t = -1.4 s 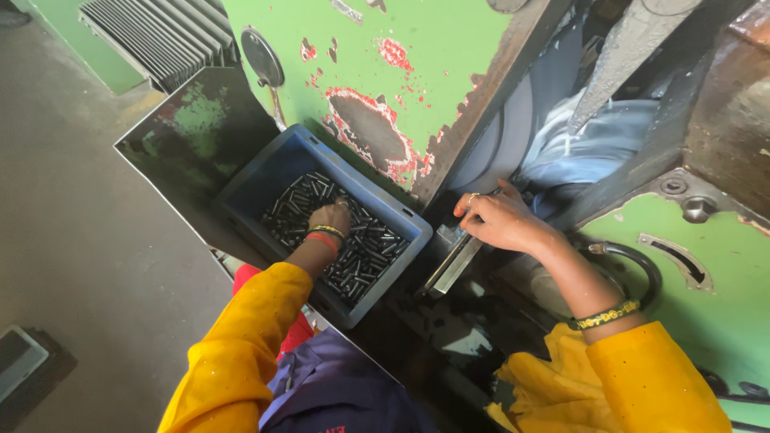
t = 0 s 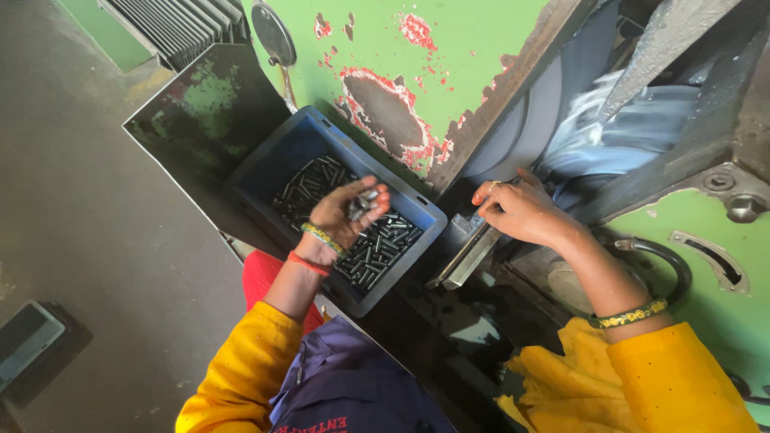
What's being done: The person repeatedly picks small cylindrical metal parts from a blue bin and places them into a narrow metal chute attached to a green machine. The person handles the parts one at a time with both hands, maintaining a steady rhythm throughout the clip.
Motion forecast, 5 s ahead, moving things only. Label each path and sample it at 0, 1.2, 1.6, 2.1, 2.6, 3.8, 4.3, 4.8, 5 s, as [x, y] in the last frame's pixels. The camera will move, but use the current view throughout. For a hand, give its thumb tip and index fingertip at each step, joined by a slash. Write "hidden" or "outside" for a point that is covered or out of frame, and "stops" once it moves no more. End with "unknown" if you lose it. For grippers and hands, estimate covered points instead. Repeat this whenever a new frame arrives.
handful of small metal pins: [362, 204] [442, 230] [444, 232] [451, 242] [445, 234] [439, 226] [446, 231] [453, 232] [399, 206]
left hand: [355, 184]/[373, 182] [468, 239]/[468, 229] [472, 241]/[470, 231] [456, 229]/[472, 223] [457, 231]/[462, 223] [447, 214]/[452, 200] [473, 238]/[467, 231] [452, 203]/[473, 219] [396, 181]/[401, 180]
right hand: [488, 210]/[480, 203] [493, 208]/[481, 203] [487, 205]/[482, 198] [475, 226]/[473, 207] [486, 215]/[478, 205] [479, 226]/[473, 206] [489, 212]/[476, 205] [471, 232]/[464, 207] [479, 227]/[469, 209]

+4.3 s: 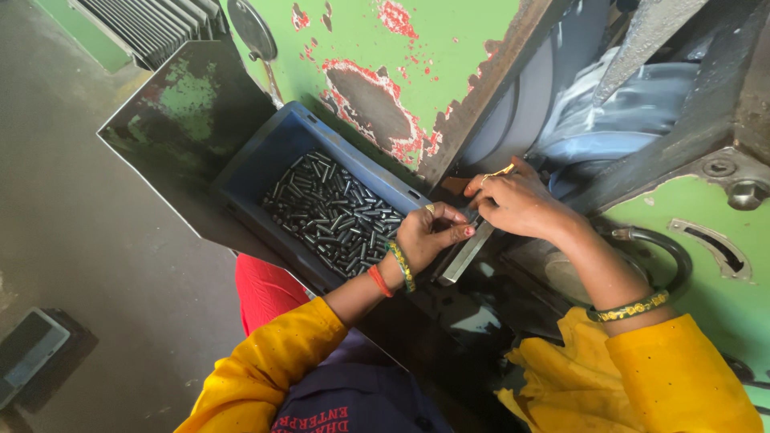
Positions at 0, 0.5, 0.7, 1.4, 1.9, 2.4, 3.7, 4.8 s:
handful of small metal pins: [442, 225] [449, 225] [392, 200] [424, 231] [438, 229] [437, 232] [446, 237] hidden
left hand: [470, 230]/[463, 223] [447, 195]/[469, 210] [388, 175]/[393, 173] [428, 216]/[445, 203] [457, 230]/[458, 220] [457, 238]/[461, 228] [437, 244]/[463, 220] [375, 223]/[351, 191]
right hand: [485, 203]/[472, 195] [467, 224]/[460, 199] [475, 219]/[464, 200] [481, 211]/[471, 194] [485, 204]/[473, 193] [484, 204]/[474, 194] [483, 209]/[470, 199] [472, 215]/[463, 200]

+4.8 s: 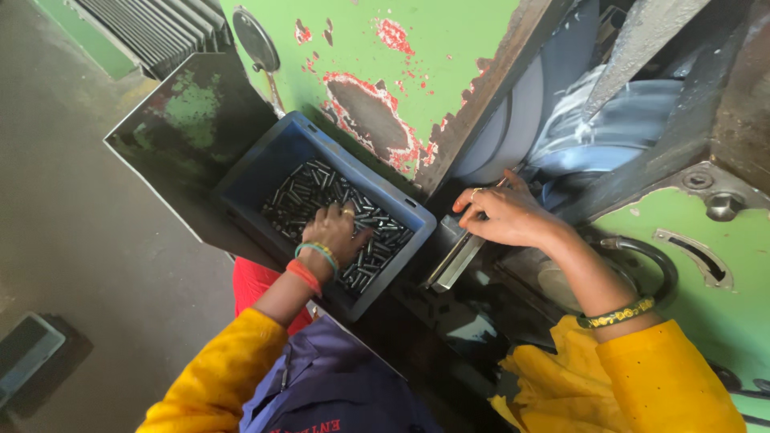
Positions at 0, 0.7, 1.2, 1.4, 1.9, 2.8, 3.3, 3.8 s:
handful of small metal pins: hidden hidden [344, 221] [346, 212] [347, 223] [418, 235] [432, 233] [390, 225]
left hand: [372, 233]/[350, 201] [353, 247]/[345, 215] [351, 222]/[351, 219] [353, 217]/[353, 204] [347, 207]/[350, 207] [445, 248]/[442, 240] [453, 228]/[461, 234] [392, 207]/[407, 196]

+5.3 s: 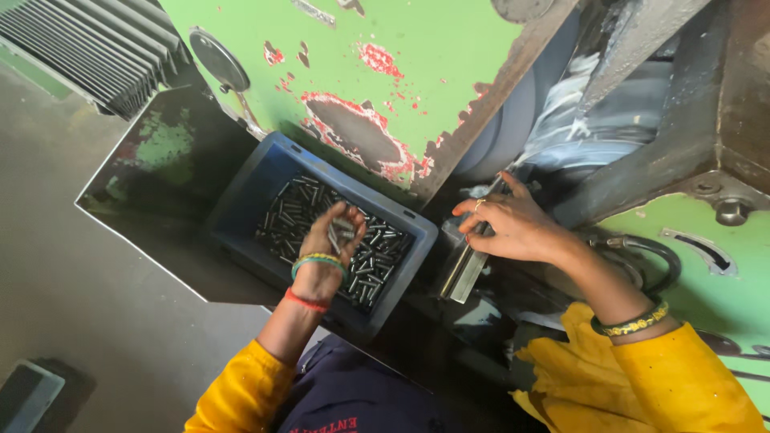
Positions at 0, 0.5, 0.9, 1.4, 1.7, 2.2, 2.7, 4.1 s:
handful of small metal pins: [342, 231] [412, 242] [442, 239] [440, 239] [431, 244] [374, 245] [432, 251] [448, 257]
left hand: [339, 199]/[350, 203] [418, 237]/[421, 224] [472, 250]/[463, 240] [461, 247]/[467, 235] [442, 219]/[455, 218] [378, 254]/[376, 226] [459, 261]/[456, 248] [451, 265]/[456, 253]

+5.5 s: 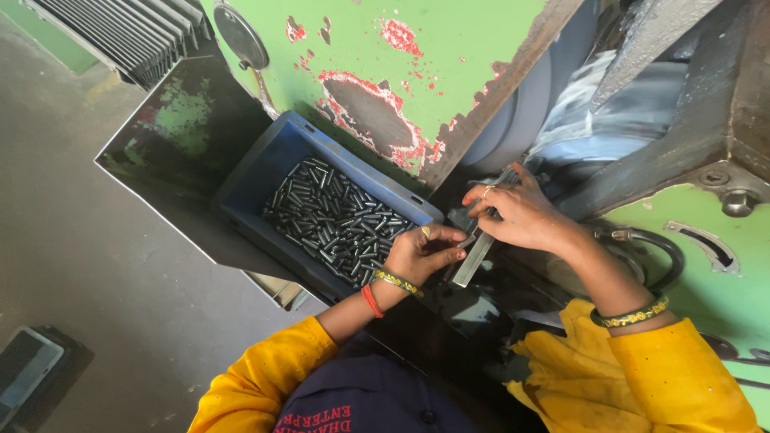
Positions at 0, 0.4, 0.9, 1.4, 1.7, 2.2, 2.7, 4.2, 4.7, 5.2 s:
handful of small metal pins: hidden hidden hidden hidden hidden hidden [374, 217] [348, 222] [438, 237] [449, 211]
left hand: [459, 252]/[461, 238] [448, 239]/[468, 228] [406, 223]/[410, 205] [379, 251]/[377, 203] [383, 252]/[377, 213] [382, 256]/[383, 222] [377, 226]/[376, 217] [345, 206]/[350, 208] [460, 242]/[463, 237] [481, 221]/[466, 208]
right hand: [482, 222]/[470, 204] [479, 226]/[465, 201] [479, 226]/[468, 205] [481, 225]/[470, 207] [481, 222]/[472, 206] [480, 222]/[471, 206] [481, 220]/[472, 205] [483, 219]/[474, 205] [481, 217]/[473, 203] [474, 241]/[466, 195]

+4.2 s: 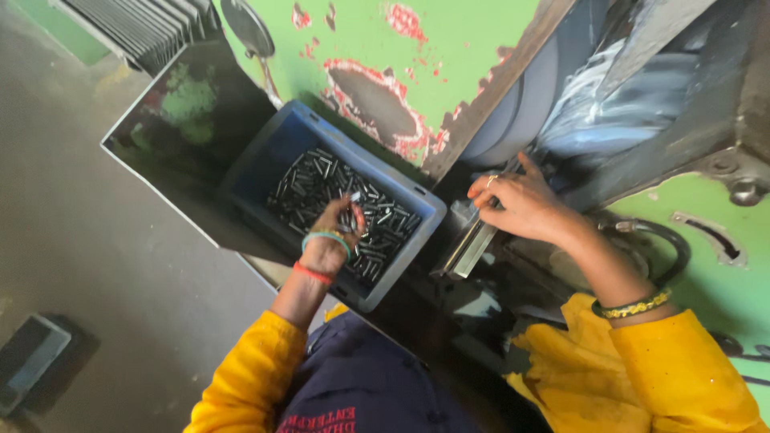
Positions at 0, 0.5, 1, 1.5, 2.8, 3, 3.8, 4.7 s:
handful of small metal pins: [350, 214] [439, 229] [452, 204] [385, 205] [440, 229] [439, 226] [371, 233] [410, 222]
left hand: [348, 198]/[352, 200] [461, 235]/[465, 230] [483, 215]/[468, 201] [383, 188]/[391, 190] [468, 238]/[464, 233] [463, 219]/[461, 235] [370, 215]/[379, 212] [409, 207]/[420, 203]
right hand: [485, 213]/[477, 198] [483, 210]/[475, 197] [475, 234]/[468, 188] [480, 222]/[479, 212] [483, 209]/[475, 197] [476, 227]/[465, 198] [480, 222]/[473, 201] [481, 218]/[475, 199]

